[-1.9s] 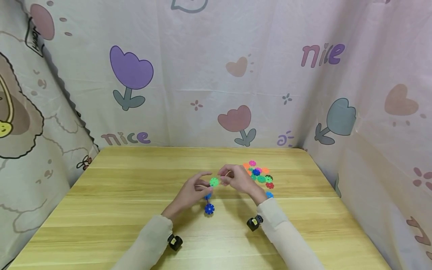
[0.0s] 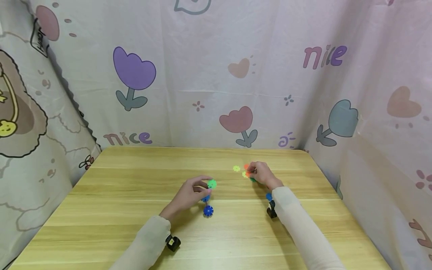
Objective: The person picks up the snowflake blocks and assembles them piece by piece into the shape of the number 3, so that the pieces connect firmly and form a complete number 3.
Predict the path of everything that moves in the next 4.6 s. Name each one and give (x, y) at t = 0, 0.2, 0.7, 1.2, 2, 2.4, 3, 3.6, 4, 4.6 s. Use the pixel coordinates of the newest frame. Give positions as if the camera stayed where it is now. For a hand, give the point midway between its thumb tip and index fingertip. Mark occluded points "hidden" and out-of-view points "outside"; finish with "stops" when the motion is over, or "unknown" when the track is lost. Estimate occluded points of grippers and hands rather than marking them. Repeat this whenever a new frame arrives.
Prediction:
orange snowflake block: (248, 174) (248, 174) (248, 174) (244, 175) (228, 176) (222, 178) (220, 180) (219, 181) (217, 182) (216, 184)
right hand: (245, 175) (244, 176) (244, 176) (240, 173) (223, 178) (218, 181) (216, 182) (216, 183) (215, 185) (212, 185)

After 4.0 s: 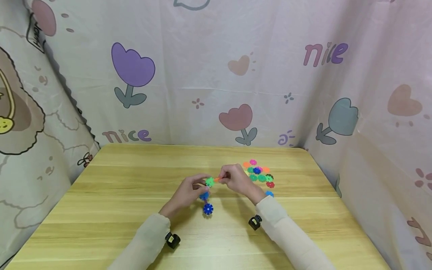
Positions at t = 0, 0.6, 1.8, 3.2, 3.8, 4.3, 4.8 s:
multicolored snowflake block chain: (205, 196) (207, 199) (207, 203) stops
orange snowflake block: (217, 180) (216, 182) (208, 182) stops
yellow snowflake block: hidden hidden (244, 173) (238, 171) (227, 171) (223, 172) (217, 174)
right hand: (215, 183) (211, 183) (239, 170) (231, 172) (222, 170) (217, 171) (211, 173)

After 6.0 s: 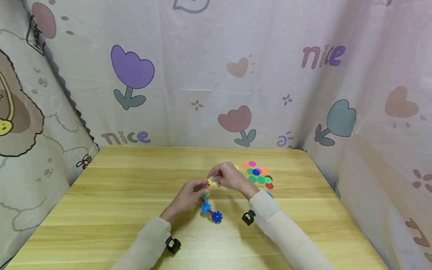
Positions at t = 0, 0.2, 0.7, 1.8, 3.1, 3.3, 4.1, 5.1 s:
green snowflake block: (252, 178) (252, 178) (252, 178) (252, 178) (244, 177) (242, 176) (234, 177) (228, 179)
right hand: (206, 180) (205, 179) (209, 177) (246, 177) (239, 176) (236, 176) (228, 177) (221, 179)

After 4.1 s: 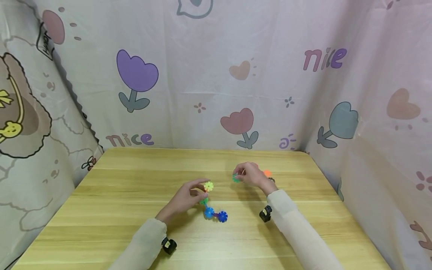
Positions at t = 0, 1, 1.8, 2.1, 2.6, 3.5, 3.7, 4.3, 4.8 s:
green snowflake block: (236, 178) (230, 180) (223, 181) (221, 182) (218, 183) (218, 185) (218, 186) (217, 187) (208, 186)
right hand: (230, 179) (224, 180) (217, 183) (216, 184) (214, 185) (214, 186) (213, 187) (212, 189) (216, 179)

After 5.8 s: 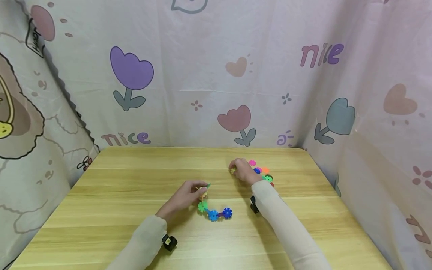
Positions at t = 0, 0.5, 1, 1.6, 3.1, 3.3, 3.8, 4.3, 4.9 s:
yellow snowflake block: (233, 171) (234, 174) (232, 176) (223, 174) (213, 182) (211, 183) (213, 183) (207, 181) (207, 182)
right hand: (227, 173) (227, 176) (226, 177) (218, 173) (207, 181) (205, 182) (208, 182) (240, 183) (265, 197)

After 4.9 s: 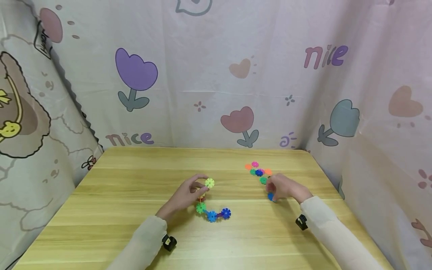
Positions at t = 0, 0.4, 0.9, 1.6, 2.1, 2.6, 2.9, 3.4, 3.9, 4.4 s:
light blue snowflake block: (271, 197) (271, 197) (265, 193) (249, 184) (242, 184) (237, 182) (231, 180) (222, 181) (218, 182) (219, 183)
right hand: (267, 198) (268, 200) (261, 192) (245, 183) (238, 184) (233, 184) (227, 182) (219, 183) (216, 185) (216, 186)

